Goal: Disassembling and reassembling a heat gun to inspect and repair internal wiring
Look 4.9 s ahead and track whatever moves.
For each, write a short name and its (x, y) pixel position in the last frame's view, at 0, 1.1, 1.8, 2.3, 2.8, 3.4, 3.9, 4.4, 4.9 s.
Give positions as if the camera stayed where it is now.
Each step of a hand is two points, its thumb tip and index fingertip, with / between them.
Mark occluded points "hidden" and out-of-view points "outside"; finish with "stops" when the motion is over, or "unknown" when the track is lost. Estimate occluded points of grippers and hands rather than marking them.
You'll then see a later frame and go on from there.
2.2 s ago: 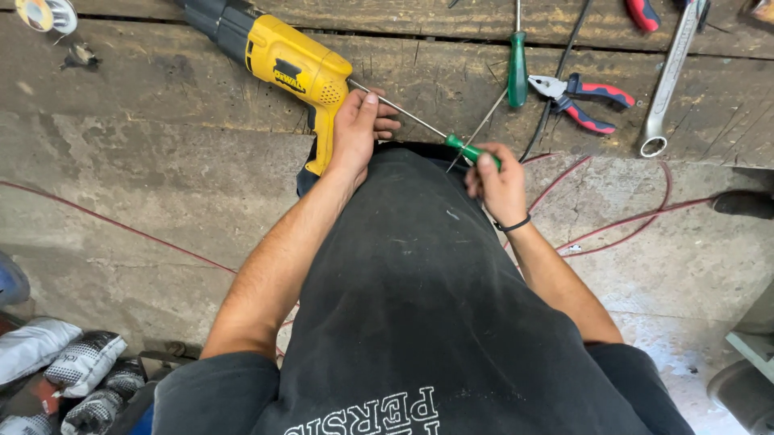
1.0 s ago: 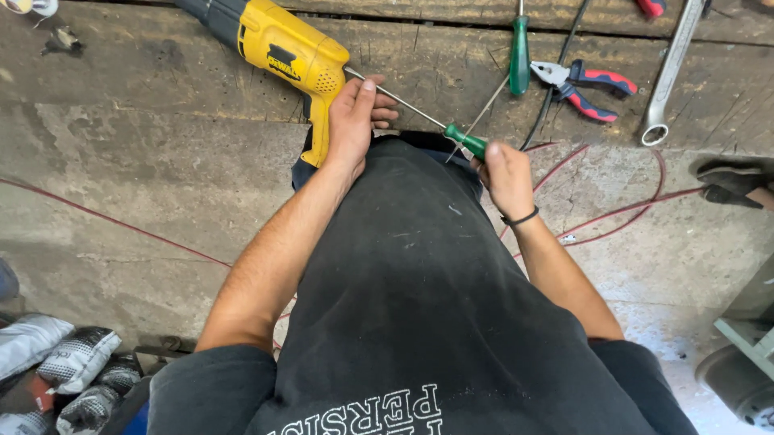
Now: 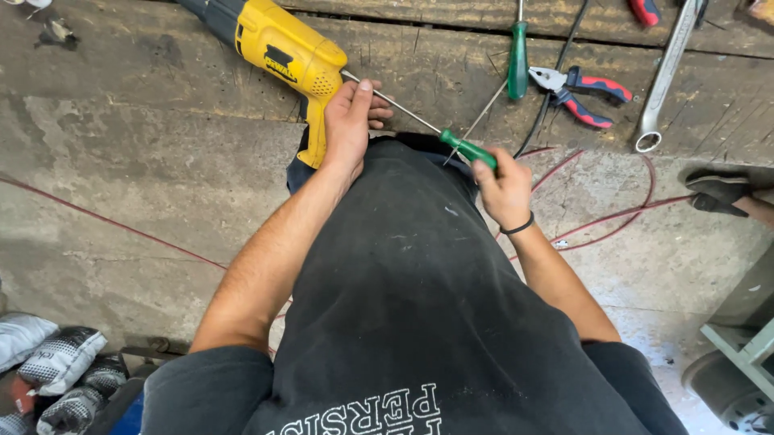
yellow DeWalt heat gun: (285, 52) (282, 52) (277, 55) (279, 53) (277, 46) (273, 50) (289, 64) (305, 119) (306, 121)
green-handled screwdriver: (443, 135) (429, 141) (432, 134) (431, 136) (434, 136) (434, 57) (411, 68) hidden hidden
left hand: (364, 81)/(377, 87) (359, 82)/(371, 88) (354, 81)/(368, 89) (353, 84)/(366, 90) (355, 81)/(370, 88) (273, 148)/(273, 151) (290, 178)/(271, 149) (267, 164)/(266, 150) (281, 175)/(297, 149)
right hand: (477, 159)/(475, 158) (467, 151)/(448, 181) (448, 167)/(464, 137) (447, 165)/(456, 141) (456, 151)/(453, 151) (457, 31)/(458, 18) (416, 53)/(418, 48) (300, 171)/(309, 168) (292, 169)/(298, 169)

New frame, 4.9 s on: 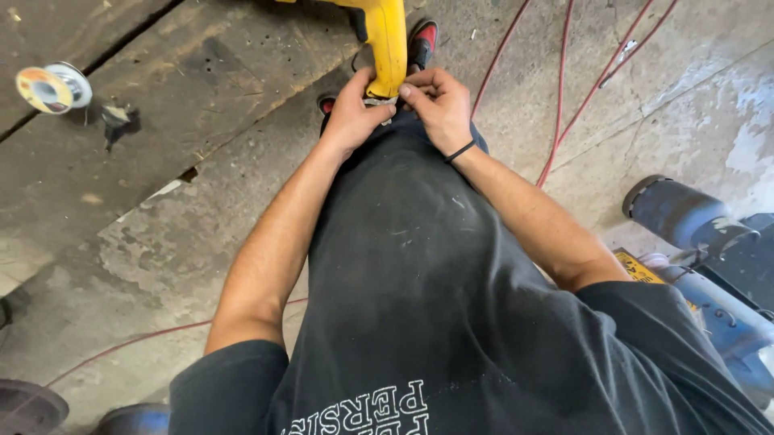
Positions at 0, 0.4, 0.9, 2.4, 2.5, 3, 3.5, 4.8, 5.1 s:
yellow DeWalt heat gun: (383, 24) (390, 11) (390, 21) outside outside outside outside (380, 45) (382, 48)
green-handled screwdriver: hidden hidden hidden hidden hidden hidden outside (517, 74) (515, 77)
left hand: (391, 107)/(388, 70) (398, 105)/(408, 60) (398, 102)/(406, 64) (399, 95)/(398, 66) (398, 97)/(399, 59) (392, 97)/(379, 68) (435, 91)/(427, 81) (429, 88)/(420, 67) (429, 90)/(417, 70)
right hand: (402, 86)/(408, 84) (416, 73)/(423, 91) (417, 78)/(423, 79) (412, 80)/(419, 88) (413, 73)/(416, 92) outside outside (548, 74)/(536, 74) (544, 75)/(531, 78)

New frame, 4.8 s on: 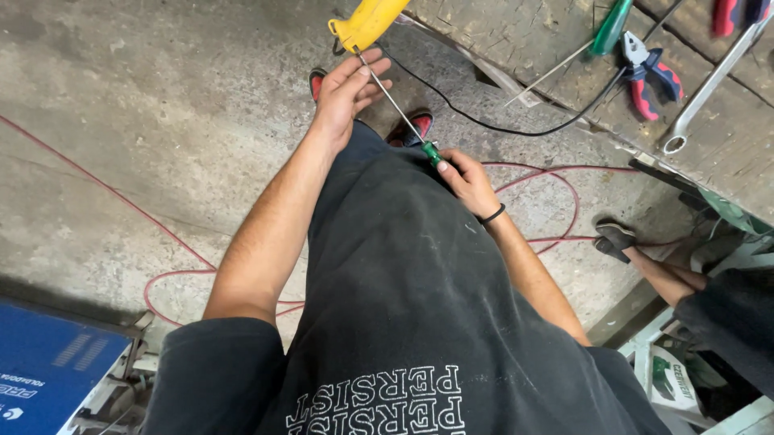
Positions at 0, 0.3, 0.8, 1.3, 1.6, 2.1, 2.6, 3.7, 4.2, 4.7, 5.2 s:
yellow DeWalt heat gun: (373, 14) (371, 19) (368, 16) (353, 5) (371, 2) (368, 3) outside (361, 1) (360, 3) (365, 3) (369, 4)
green-handled screwdriver: (426, 145) (422, 147) (411, 150) (378, 150) (369, 158) (366, 154) (364, 150) (371, 154) (370, 156) (375, 152) (380, 153)
left hand: (368, 69)/(378, 53) (366, 70)/(375, 53) (360, 69)/(369, 54) (325, 44)/outside (334, 66)/outside (327, 59)/outside (323, 62)/outside (317, 56)/(344, 37) (321, 63)/(348, 36) (323, 59)/(353, 12) (328, 66)/(358, 16)
right hand: (440, 164)/(435, 160) (438, 163)/(430, 161) (425, 169)/(421, 161) (396, 172)/(395, 164) (371, 183)/(387, 178) (372, 190)/(385, 180) (373, 182)/(378, 180) (398, 182)/(374, 193) (400, 183)/(376, 191) (392, 184)/(389, 192) (403, 187)/(393, 193)

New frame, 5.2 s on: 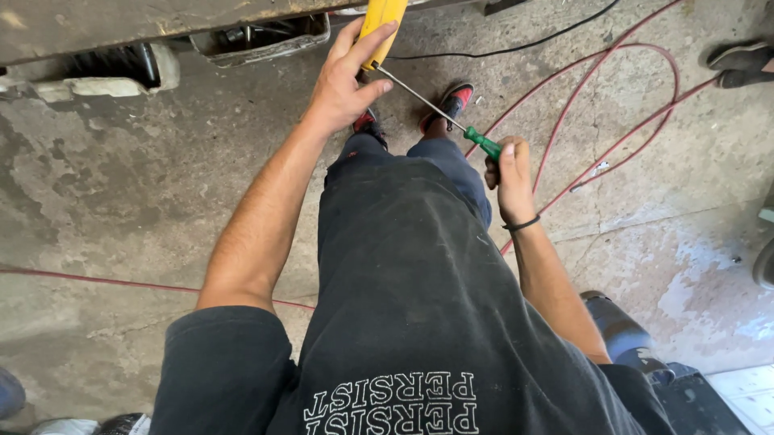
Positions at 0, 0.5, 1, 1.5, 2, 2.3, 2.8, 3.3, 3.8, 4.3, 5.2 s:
left hand: (387, 89)/(392, 29) (384, 87)/(379, 18) (387, 87)/(354, 11) (385, 80)/(353, 6) (384, 81)/(378, 6) (381, 74)/(369, 7) (383, 73)/(373, 8) (381, 74)/(377, 3) (381, 73)/(375, 0) (380, 76)/(372, 0) (382, 74)/(370, 8)
right hand: (509, 147)/(500, 160) (498, 155)/(496, 151) (500, 160)/(504, 148) (496, 160)/(506, 145) (490, 161)/(494, 152) (514, 146)/(487, 171) (521, 138)/(505, 155) (511, 140)/(498, 157) (510, 146)/(495, 150) (498, 156)/(506, 146) (493, 160)/(498, 148)

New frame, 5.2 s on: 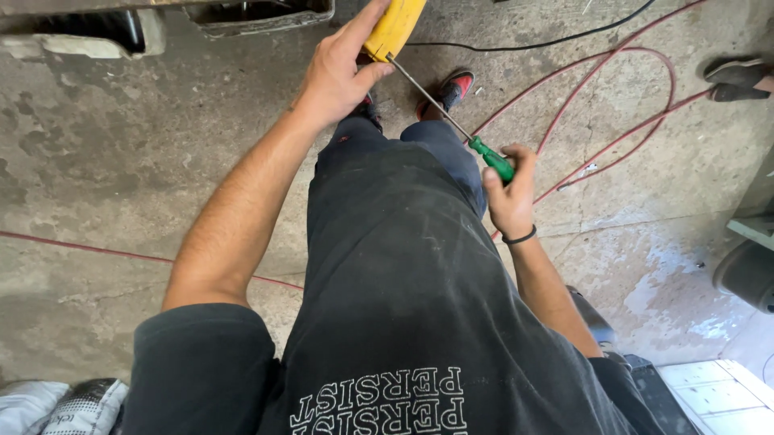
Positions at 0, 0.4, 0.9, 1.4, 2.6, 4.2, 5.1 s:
yellow DeWalt heat gun: (400, 19) (405, 20) (400, 20) (392, 26) outside outside outside
green-handled screwdriver: (473, 141) (475, 142) (475, 140) (469, 140) (593, 35) hidden hidden
left hand: (390, 68)/outside (392, 68)/outside (394, 68)/outside (386, 71)/(382, 3) outside outside (455, 14)/outside
right hand: (495, 168)/(501, 155) (504, 154)/(486, 165) (490, 150)/(490, 153) (482, 147)/(468, 141) (617, 45)/(605, 34) outside (481, 13)/(481, 2)

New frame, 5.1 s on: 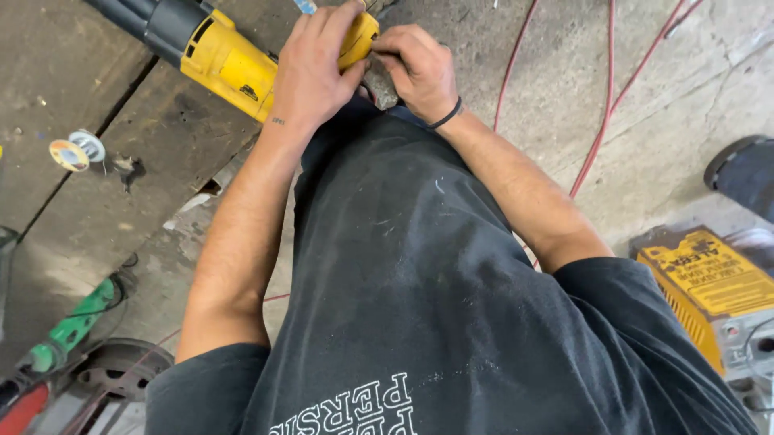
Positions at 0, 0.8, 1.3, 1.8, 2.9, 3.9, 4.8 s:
yellow DeWalt heat gun: (236, 70) (223, 48) (228, 49) (220, 51) (213, 48) (234, 66) (234, 66)
left hand: (365, 65)/(358, 3) (365, 68)/(362, 4) (369, 71)/(352, 24) (364, 79)/(352, 31) (363, 80)/(349, 30) (415, 111)/(431, 107) (394, 129)/(415, 91)
right hand: (384, 50)/(376, 44) (379, 46)/(383, 36) (383, 43)/(383, 47) (396, 38)/(378, 68) (379, 43)/(380, 66) (455, 154)/(473, 143) (452, 159)/(469, 157)

